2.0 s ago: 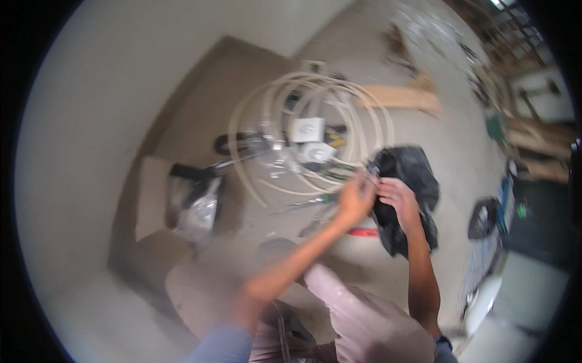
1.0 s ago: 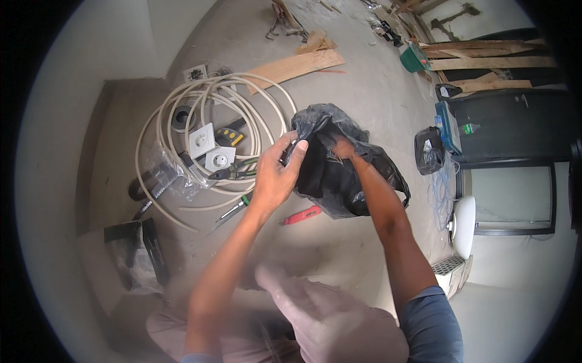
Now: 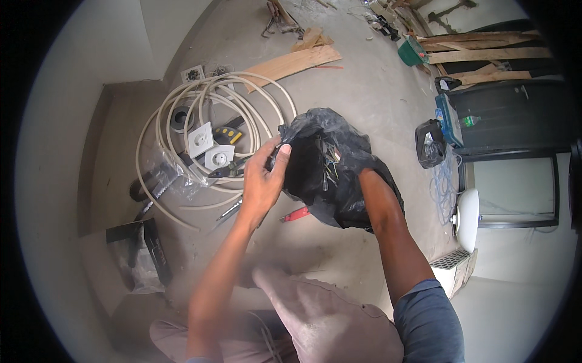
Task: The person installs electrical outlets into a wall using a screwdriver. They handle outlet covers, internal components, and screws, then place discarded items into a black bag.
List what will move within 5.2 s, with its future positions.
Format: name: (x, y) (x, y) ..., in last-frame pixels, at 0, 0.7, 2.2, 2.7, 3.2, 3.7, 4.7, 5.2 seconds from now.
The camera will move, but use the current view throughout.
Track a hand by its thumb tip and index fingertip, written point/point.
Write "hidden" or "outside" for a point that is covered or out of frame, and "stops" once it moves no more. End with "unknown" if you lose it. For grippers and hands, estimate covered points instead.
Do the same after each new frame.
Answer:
black plastic bag: (335, 169) (343, 167) (319, 178) stops
white square electrical outlet: (200, 140) (200, 140) (175, 209) (168, 234) (165, 239) (166, 242) (178, 262) (170, 273)
left hand: (289, 147)/(280, 141) (258, 267)/(257, 252) (154, 262)/(158, 251) (164, 259)/(162, 246) (166, 266)/(154, 254) (170, 273)/(153, 259) (145, 272)/(144, 261) (156, 272)/(171, 260)
right hand: (354, 184)/(353, 182) (361, 177)/(361, 177) (179, 196)/(181, 200) (168, 223)/(171, 227) (169, 226)/(167, 232) (166, 232)/(163, 232) (167, 247)/(160, 243) (179, 285)/(159, 264)

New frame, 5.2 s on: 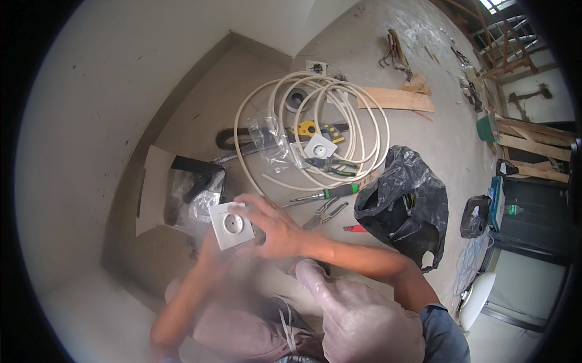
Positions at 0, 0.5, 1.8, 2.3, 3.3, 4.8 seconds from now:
white square electrical outlet: (232, 225) (177, 236) (191, 212) (240, 207) (330, 222) (470, 78)
left hand: (219, 218)/(239, 213) (232, 219)/(243, 228) (214, 205)/(237, 197) (212, 204)/(234, 195) (263, 228)/(262, 223) (291, 325)/(284, 325)
right hand: (245, 239)/(238, 211) (253, 243)/(251, 226) (234, 224)/(235, 212) (239, 230)/(231, 204) (297, 219)/(297, 217) unknown

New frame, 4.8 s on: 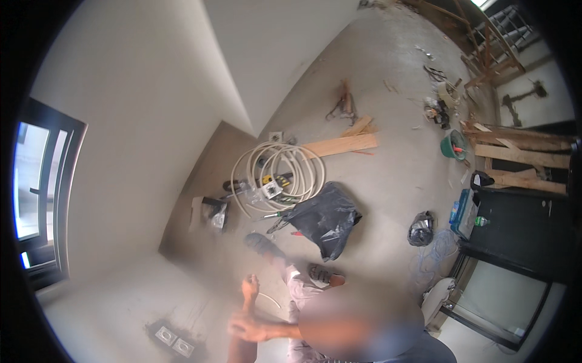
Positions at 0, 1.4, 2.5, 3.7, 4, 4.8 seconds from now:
black outlet mounting boxes: hidden (478, 115) (462, 109) (463, 109) (461, 111) (458, 111)
left hand: (253, 273)/(252, 275) (422, 173)/(412, 173) (489, 137)/(485, 137) (474, 132)/(473, 135) (455, 120)/(454, 121) (443, 107)/(443, 107)
right hand: (232, 329)/(234, 327) (456, 168)/(449, 174) (452, 128)/(451, 129) (450, 132)/(448, 130) (446, 132)/(444, 131) (446, 129)/(443, 128)

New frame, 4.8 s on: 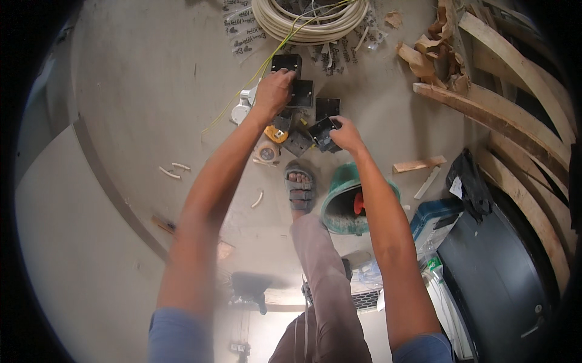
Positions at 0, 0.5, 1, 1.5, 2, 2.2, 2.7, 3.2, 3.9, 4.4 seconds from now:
black outlet mounting boxes: (325, 127) (322, 205) (254, 320) (241, 354) (259, 353) (274, 346) (237, 327) (244, 319) (254, 314) (248, 334)
black outlet mounting boxes: (295, 83) (267, 210) (271, 251) (277, 272) (281, 303) (285, 313) (302, 337) (305, 333) (278, 331) (276, 330)
left hand: (289, 85)/(293, 77) (270, 209)/(260, 199) (272, 250)/(268, 231) (283, 277)/(275, 258) (275, 307)/(270, 297) (276, 316)/(275, 310) (298, 340)/(297, 337) (305, 339)/(307, 335) (277, 333)/(274, 330) (273, 333)/(274, 330)
right hand: (333, 132)/(330, 120) (338, 193)/(337, 175) (312, 260)/(301, 240) (317, 280)/(308, 263) (309, 317)/(302, 307) (305, 327)/(296, 319) (239, 328)/(233, 322) (244, 307)/(242, 305) (255, 315)/(253, 309) (252, 326)/(252, 321)

